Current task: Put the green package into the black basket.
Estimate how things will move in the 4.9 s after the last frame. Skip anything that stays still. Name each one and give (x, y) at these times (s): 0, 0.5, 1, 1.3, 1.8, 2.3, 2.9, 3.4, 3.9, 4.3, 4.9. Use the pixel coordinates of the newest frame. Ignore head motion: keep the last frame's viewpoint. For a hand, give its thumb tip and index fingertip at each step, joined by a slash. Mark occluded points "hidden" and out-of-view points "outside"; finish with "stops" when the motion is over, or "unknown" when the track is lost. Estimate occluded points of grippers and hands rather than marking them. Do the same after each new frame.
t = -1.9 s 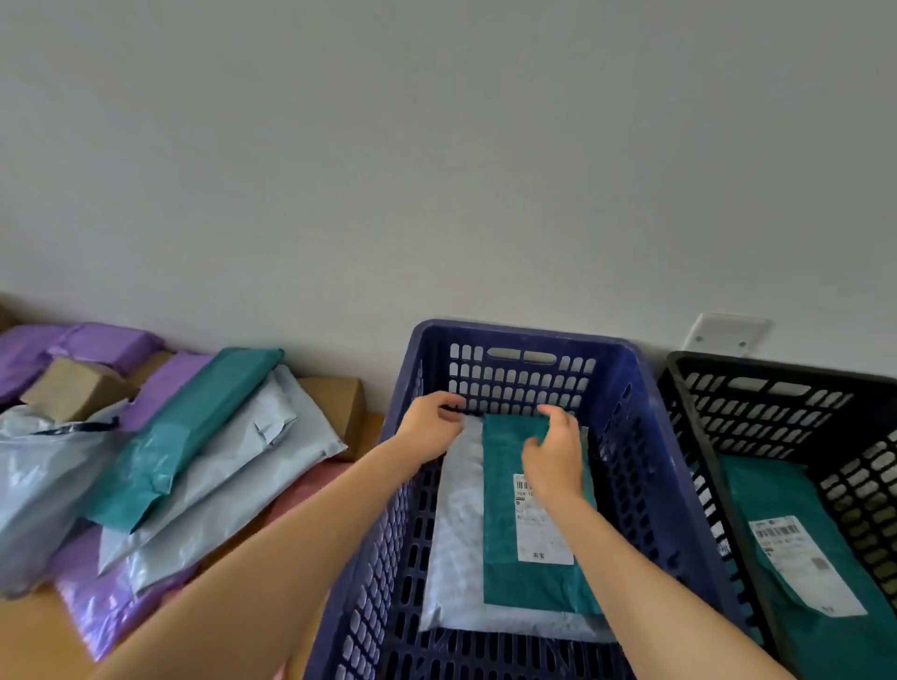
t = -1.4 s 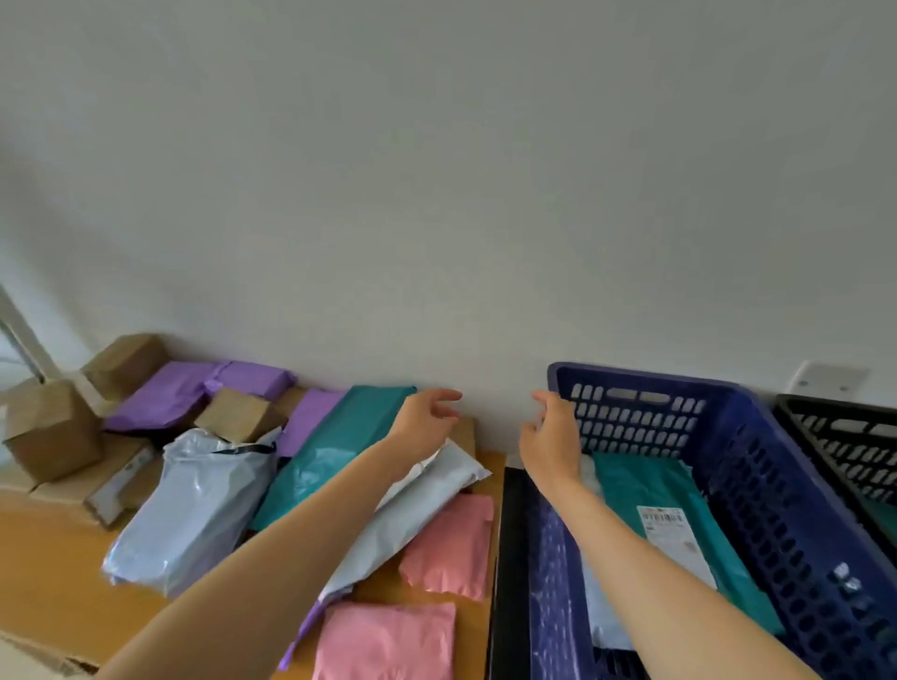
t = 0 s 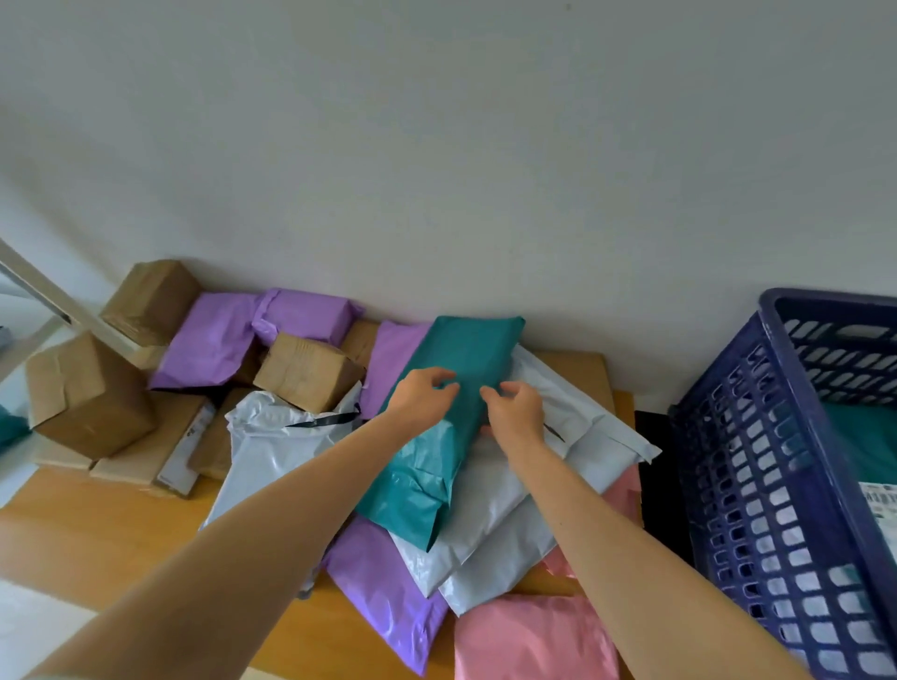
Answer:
thick green mailer bag: (442, 423) (402, 389) (338, 414) (322, 406) (197, 427) (201, 473) outside hidden hidden hidden outside
left hand: (453, 382)/(451, 372) (426, 367)/(415, 359) (355, 349)/(348, 358) (302, 341)/(305, 343) (143, 358)/(164, 332) (143, 420)/(168, 377) outside unknown
right hand: (482, 388)/(487, 392) (438, 400)/(423, 357) (392, 401)/(392, 377) (365, 388)/(406, 364) (235, 417)/(259, 387) (231, 500)/(279, 450) outside unknown

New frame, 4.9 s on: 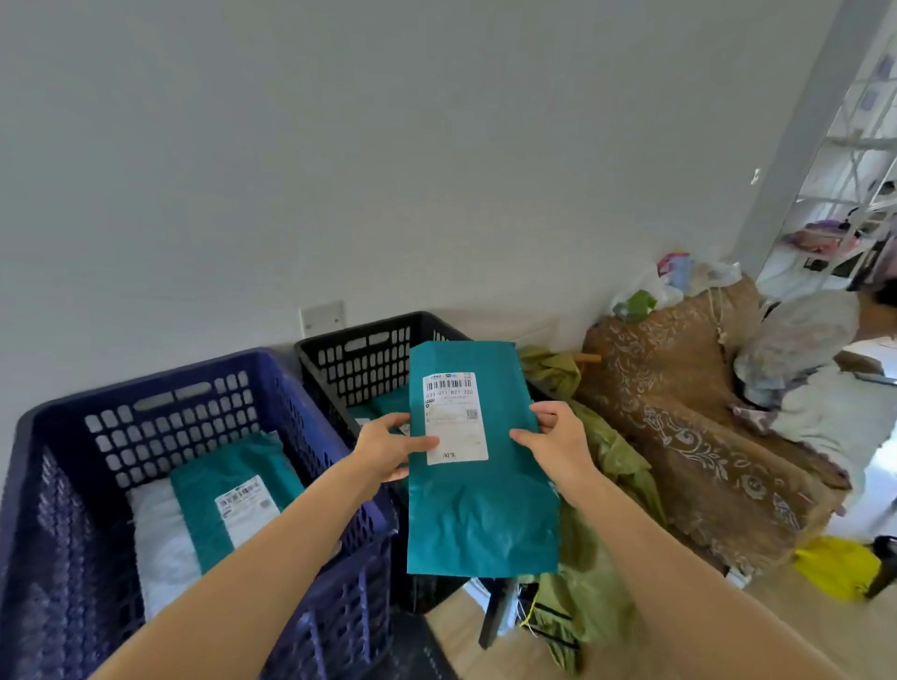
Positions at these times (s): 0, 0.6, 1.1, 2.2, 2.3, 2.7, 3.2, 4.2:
thick green mailer bag: (476, 460) (467, 401) (438, 418) stops
left hand: (440, 441)/(416, 418) (435, 377)/(423, 369) (414, 415)/(407, 409) (417, 413)/(390, 408) (417, 414)/(391, 411) (412, 426)/(387, 420) (408, 416)/(390, 406) (202, 530)/(130, 514)
right hand: (511, 429)/(528, 407) (487, 368)/(486, 356) (449, 399)/(450, 388) (423, 420)/(416, 400) (423, 418)/(412, 404) (420, 431)/(409, 409) (426, 412)/(417, 390) (270, 466)/(242, 434)

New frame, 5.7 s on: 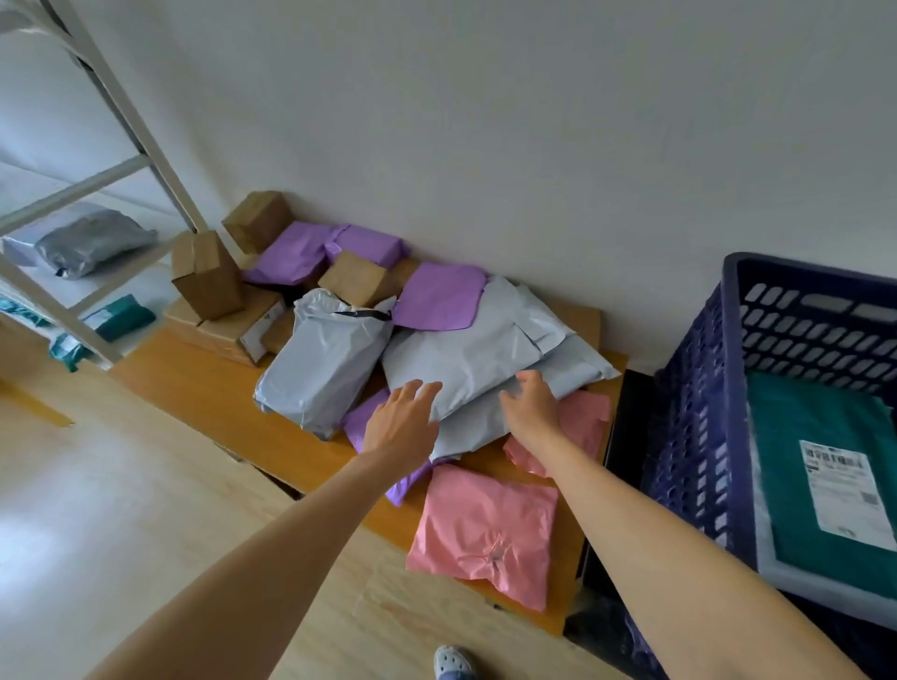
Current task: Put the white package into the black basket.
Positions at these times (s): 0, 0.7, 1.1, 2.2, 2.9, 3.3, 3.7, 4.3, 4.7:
white mailer bag: (469, 348) (465, 327) (451, 281) (411, 196) (415, 151) (405, 175) (395, 197) (321, 247) (304, 347)
left hand: (439, 410)/(439, 371) (463, 360)/(459, 328) (405, 286)/(407, 287) (360, 128)/(361, 129) (324, 71)/(319, 56) (307, 115)/(310, 86) (290, 165)/(295, 132) (203, 218)/(209, 185) (193, 302)/(206, 267)
right hand: (504, 389)/(518, 374) (480, 331)/(480, 344) (435, 277)/(431, 276) (426, 261)/(479, 269) (429, 214)/(459, 206) (445, 214)/(483, 192) (437, 215)/(482, 183) (341, 266)/(400, 217) (298, 402)/(382, 353)

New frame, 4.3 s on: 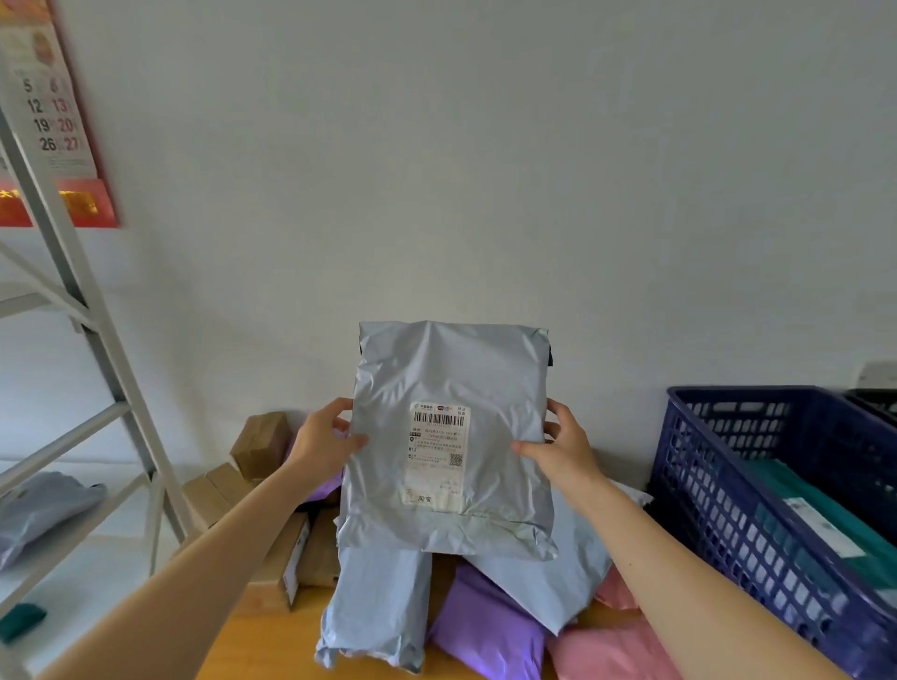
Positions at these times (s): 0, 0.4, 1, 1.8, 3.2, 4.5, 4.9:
white mailer bag: (448, 439) (484, 535) outside outside outside outside outside
left hand: (365, 436)/(362, 409) (388, 511)/(393, 475) (572, 582)/(577, 550) outside outside outside outside/(890, 471)
right hand: (511, 444)/(534, 402) (564, 551)/(603, 492) outside outside outside outside outside

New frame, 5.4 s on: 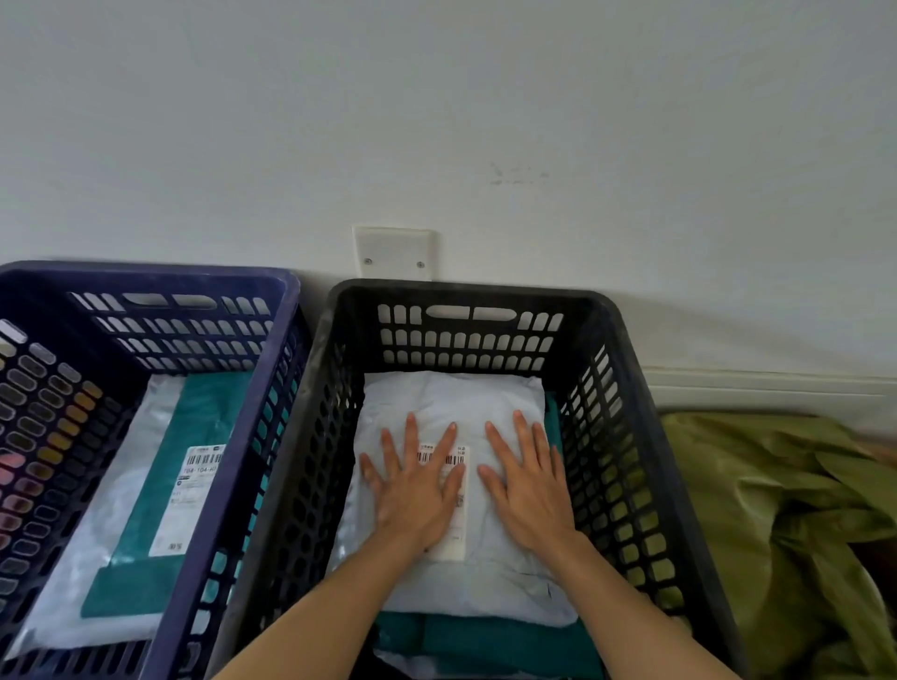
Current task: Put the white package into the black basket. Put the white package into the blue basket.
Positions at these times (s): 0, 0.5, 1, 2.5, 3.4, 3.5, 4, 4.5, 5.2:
right hand: (485, 462)/(493, 416) (479, 470)/(488, 428) (477, 468)/(490, 424) outside outside outside outside outside outside

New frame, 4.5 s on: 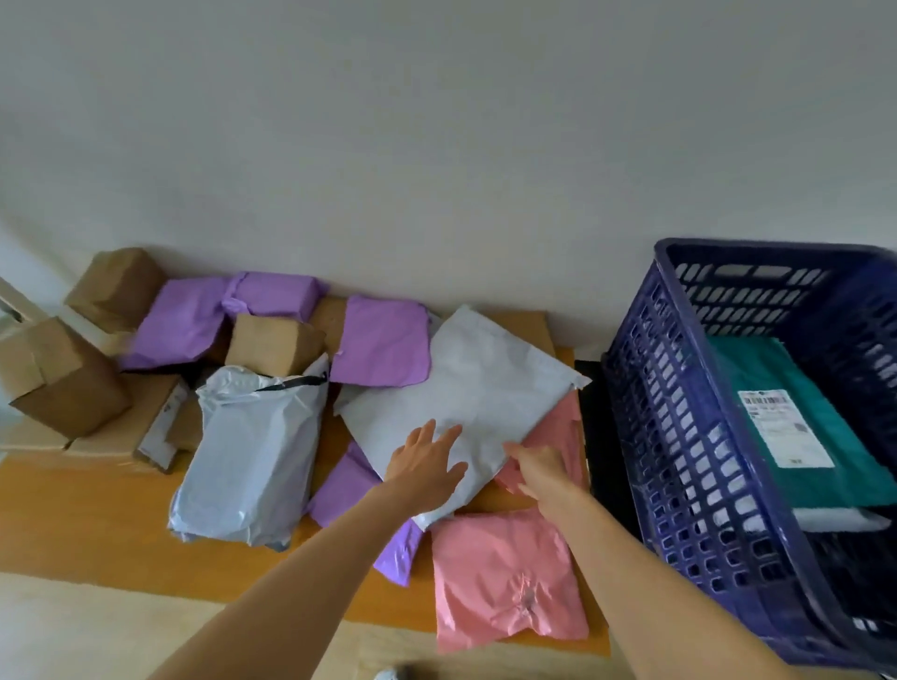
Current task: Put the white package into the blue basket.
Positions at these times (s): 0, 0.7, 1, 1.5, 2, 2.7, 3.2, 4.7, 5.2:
white mailer bag: (462, 404) (437, 352) (418, 335) (374, 275) (334, 304) (318, 380) (492, 524) outside (813, 411)
left hand: (466, 460)/(459, 418) (400, 373)/(410, 350) (367, 323)/(372, 330) (269, 261)/(274, 265) (197, 290)/(181, 258) (160, 380)/(153, 351) (346, 472)/(352, 443) (872, 349)/(890, 379) (769, 389)/(735, 374)
right hand: (505, 445)/(504, 459) (439, 359)/(433, 357) (448, 374)/(450, 360) (410, 353)/(417, 338) (387, 345)/(430, 296) (356, 449)/(417, 382) outside/(685, 642) outside outside

